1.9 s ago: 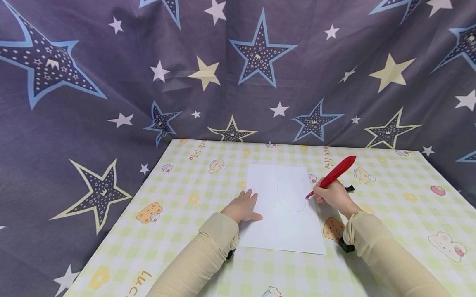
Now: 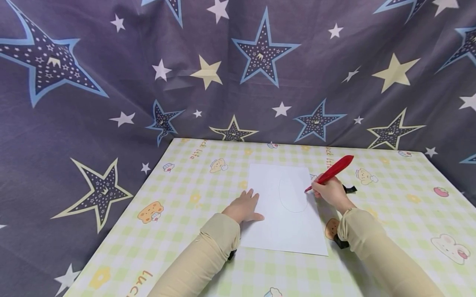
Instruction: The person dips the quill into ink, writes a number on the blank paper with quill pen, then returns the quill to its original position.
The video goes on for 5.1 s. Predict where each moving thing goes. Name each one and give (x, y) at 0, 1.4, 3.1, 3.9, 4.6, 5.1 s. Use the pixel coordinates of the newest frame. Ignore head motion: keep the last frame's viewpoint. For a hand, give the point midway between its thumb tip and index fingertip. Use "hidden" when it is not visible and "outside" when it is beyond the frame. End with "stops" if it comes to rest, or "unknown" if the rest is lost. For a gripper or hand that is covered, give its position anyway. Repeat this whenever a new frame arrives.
red quill pen: (329, 173) (325, 171) (320, 171) (317, 171) (314, 170) (312, 170)
right hand: (307, 183) (303, 182) (299, 181) (296, 181) (294, 180) (292, 181)

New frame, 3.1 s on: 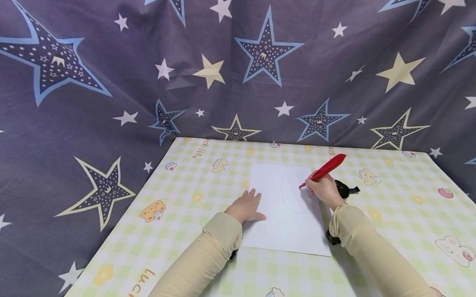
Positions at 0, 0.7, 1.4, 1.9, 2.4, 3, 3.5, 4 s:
red quill pen: (323, 171) (320, 171) (317, 170) (315, 170) (314, 170) (311, 170) stops
right hand: (301, 181) (299, 181) (296, 180) (294, 180) (293, 181) (290, 181) stops

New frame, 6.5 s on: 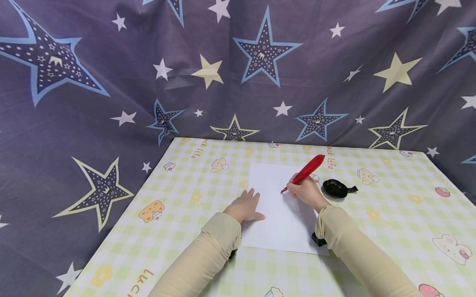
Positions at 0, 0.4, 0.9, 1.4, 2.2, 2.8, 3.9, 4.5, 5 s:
red quill pen: (303, 173) (303, 173) (311, 168) (323, 165) (335, 161) (343, 162) (355, 166) (360, 168) (365, 170)
right hand: (283, 186) (283, 186) (288, 178) (297, 174) (307, 169) (315, 169) (326, 172) (330, 174) (334, 176)

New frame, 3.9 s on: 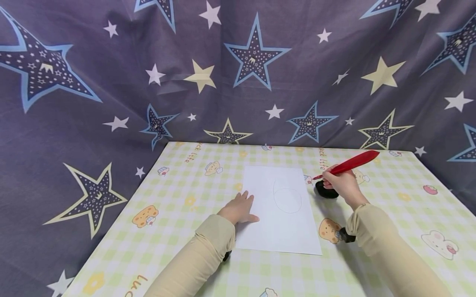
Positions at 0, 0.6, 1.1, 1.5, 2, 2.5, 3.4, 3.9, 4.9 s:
red quill pen: (345, 166) (350, 168) (354, 170) (358, 171) (360, 174) (364, 175) (358, 181) (354, 191) (351, 203)
right hand: (317, 172) (321, 174) (325, 176) (329, 175) (332, 174) (335, 175) (346, 170) (341, 176) (334, 190)

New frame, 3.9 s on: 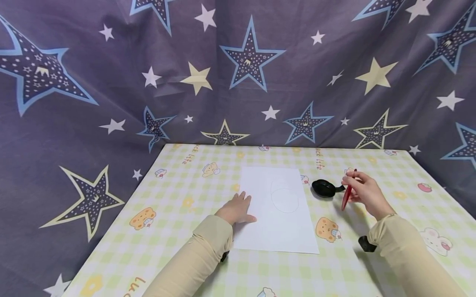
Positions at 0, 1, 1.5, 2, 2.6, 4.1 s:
red quill pen: (349, 190) (347, 202) (347, 208) (347, 214) (348, 215) hidden
right hand: (336, 175) (330, 189) (328, 195) (327, 202) (326, 206) unknown

